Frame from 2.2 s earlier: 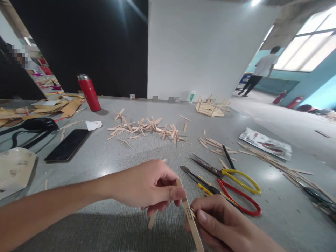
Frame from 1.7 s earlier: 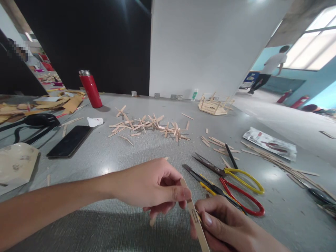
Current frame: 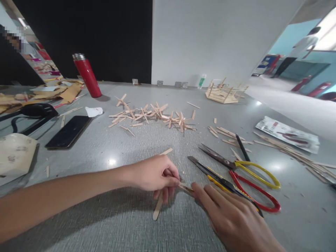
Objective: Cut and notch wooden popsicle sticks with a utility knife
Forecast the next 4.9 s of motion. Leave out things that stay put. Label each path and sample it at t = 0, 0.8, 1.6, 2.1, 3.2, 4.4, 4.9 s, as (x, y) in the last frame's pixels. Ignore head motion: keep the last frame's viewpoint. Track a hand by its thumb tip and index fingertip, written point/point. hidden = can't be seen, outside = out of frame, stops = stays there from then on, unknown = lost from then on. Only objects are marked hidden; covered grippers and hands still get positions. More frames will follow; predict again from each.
left hand: (183, 185)/(177, 192) (186, 185)/(177, 190) (187, 185)/(176, 190) (189, 188)/(175, 190) (189, 187)/(174, 187) unknown

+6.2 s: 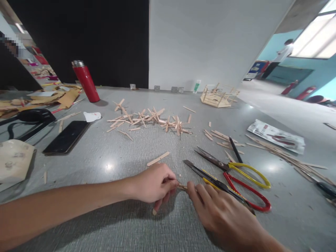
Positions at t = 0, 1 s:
right hand: (205, 199)/(191, 189) (199, 194)/(193, 196)

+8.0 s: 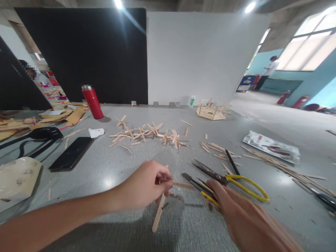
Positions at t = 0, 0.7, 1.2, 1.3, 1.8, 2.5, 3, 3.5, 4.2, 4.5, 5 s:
slotted wooden popsicle stick: (173, 183) (178, 195) (178, 197) (178, 198) (177, 195) (177, 195) (177, 196) (172, 176) (182, 171) (183, 184) (177, 197)
thin metal file: hidden hidden hidden hidden (218, 224) (215, 219) (216, 216) (223, 199) (213, 207) (220, 205) (213, 220)
left hand: (174, 184)/(173, 194) (174, 192)/(170, 201) (173, 193)/(167, 202) (173, 193)/(167, 202) (174, 192)/(168, 201) (174, 192)/(169, 200) (174, 194)/(168, 202) (175, 179)/(170, 187) (187, 180)/(182, 189) (184, 188)/(178, 201) (176, 200)/(169, 209)

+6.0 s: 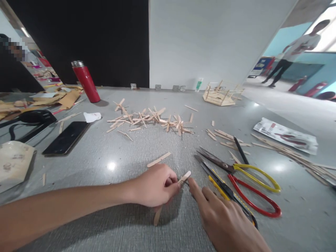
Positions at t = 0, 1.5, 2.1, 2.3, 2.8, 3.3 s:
slotted wooden popsicle stick: (180, 183) (183, 197) (182, 197) (183, 192) stops
yellow and black utility knife: (226, 191) (226, 191) (226, 191) (226, 191) (226, 191) (245, 214)
thin metal file: (216, 213) (235, 210) (277, 176) (282, 174) (294, 173) (298, 194)
left hand: (182, 187)/(172, 197) (188, 206)/(178, 213) (189, 206)/(177, 211) (190, 200)/(178, 206) (188, 199)/(180, 206) (185, 197)/(180, 206)
right hand: (214, 211)/(189, 180) (221, 210)/(200, 207) (267, 180)/(248, 169) (271, 171)/(256, 166) (267, 162)/(262, 166) (215, 171)/(223, 184)

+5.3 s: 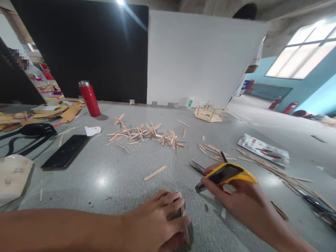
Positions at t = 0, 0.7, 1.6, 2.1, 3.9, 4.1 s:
slotted wooden popsicle stick: (184, 218) (185, 219) (184, 216) (186, 210) (183, 203) (183, 203)
yellow and black utility knife: (226, 176) (223, 178) (228, 183) (241, 182) hidden (213, 217)
left hand: (184, 238)/(189, 222) (184, 237)/(190, 222) (183, 234)/(191, 222) (185, 250)/(194, 220) (185, 242)/(192, 206) (183, 239)/(191, 205)
right hand: (205, 177)/(207, 177) (223, 166)/(220, 182) (230, 165)/(224, 184) (221, 177)/(220, 185) unknown

